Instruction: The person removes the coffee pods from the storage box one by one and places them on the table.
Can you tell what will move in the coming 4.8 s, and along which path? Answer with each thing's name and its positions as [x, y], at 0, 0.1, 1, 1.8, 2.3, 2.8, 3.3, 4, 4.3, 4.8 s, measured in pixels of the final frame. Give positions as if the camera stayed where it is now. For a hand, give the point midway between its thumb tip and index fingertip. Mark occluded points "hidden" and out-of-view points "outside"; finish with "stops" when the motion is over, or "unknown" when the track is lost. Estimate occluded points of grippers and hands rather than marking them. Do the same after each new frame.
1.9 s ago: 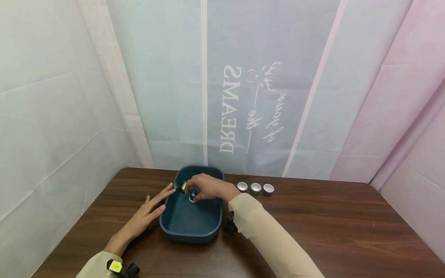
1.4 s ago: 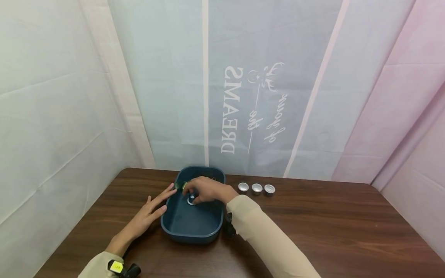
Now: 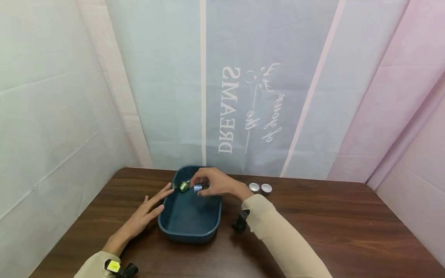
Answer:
blue coffee pod: [198, 188] [202, 185] [229, 175] [267, 170] [276, 176] [279, 183] [279, 190] stops
right hand: [196, 192] [200, 188] [233, 178] [273, 174] [282, 181] [285, 188] [285, 194] [284, 196] [285, 196] [288, 190]

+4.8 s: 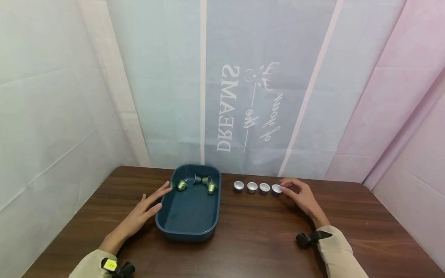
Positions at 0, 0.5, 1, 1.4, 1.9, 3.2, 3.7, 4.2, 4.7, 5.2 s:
green coffee pod: [211, 188] [211, 188] [211, 188] [211, 188] [211, 188] [211, 188] [211, 188] [199, 187] [193, 194] [190, 201]
right hand: [286, 189] [283, 186] [281, 180] [270, 177] [241, 174] [197, 182] [193, 183] [192, 186] [189, 193] [187, 201]

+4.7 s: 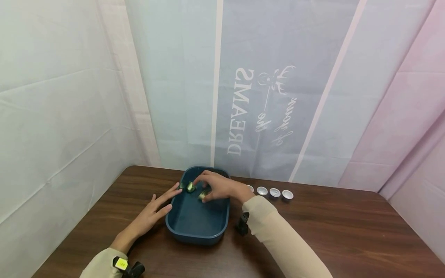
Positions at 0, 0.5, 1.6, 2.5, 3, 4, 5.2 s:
green coffee pod: [202, 196] [199, 203] [198, 208] [205, 198] [223, 191] [252, 199] [251, 206]
right hand: [199, 195] [197, 203] [198, 211] [208, 202] [226, 195] [256, 204] [254, 212]

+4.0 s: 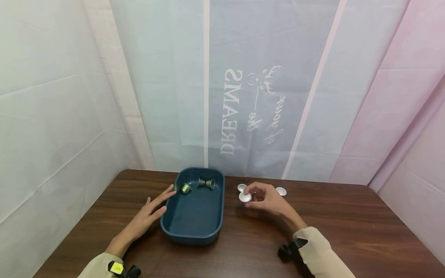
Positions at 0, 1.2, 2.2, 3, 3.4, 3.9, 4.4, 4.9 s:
right hand: [249, 202] [248, 209] [249, 209] [247, 198] [234, 189] [214, 185] [201, 184] [192, 187]

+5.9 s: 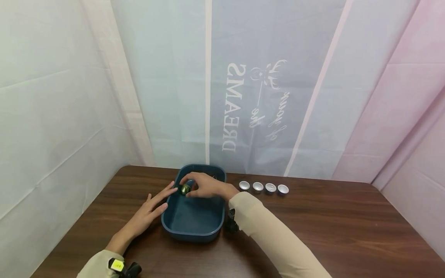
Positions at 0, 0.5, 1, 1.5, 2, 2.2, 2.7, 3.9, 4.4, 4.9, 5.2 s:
green coffee pod: [185, 188] [187, 193] [188, 194] [190, 196] [190, 197] [190, 199] [189, 198] [190, 190] [205, 181] [221, 183] [233, 184]
right hand: [185, 191] [186, 197] [187, 195] [189, 199] [190, 192] [187, 194] [189, 202] [192, 195] [207, 185] [224, 187] [237, 189]

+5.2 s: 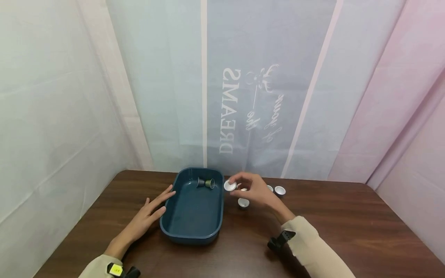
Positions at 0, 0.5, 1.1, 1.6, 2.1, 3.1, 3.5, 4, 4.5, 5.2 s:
green coffee pod: [230, 185] [253, 187] [256, 194] [257, 202] stops
right hand: [234, 190] [255, 192] [260, 201] [261, 207] [261, 206] [263, 208] [264, 208] [269, 200] [258, 188] [228, 180]

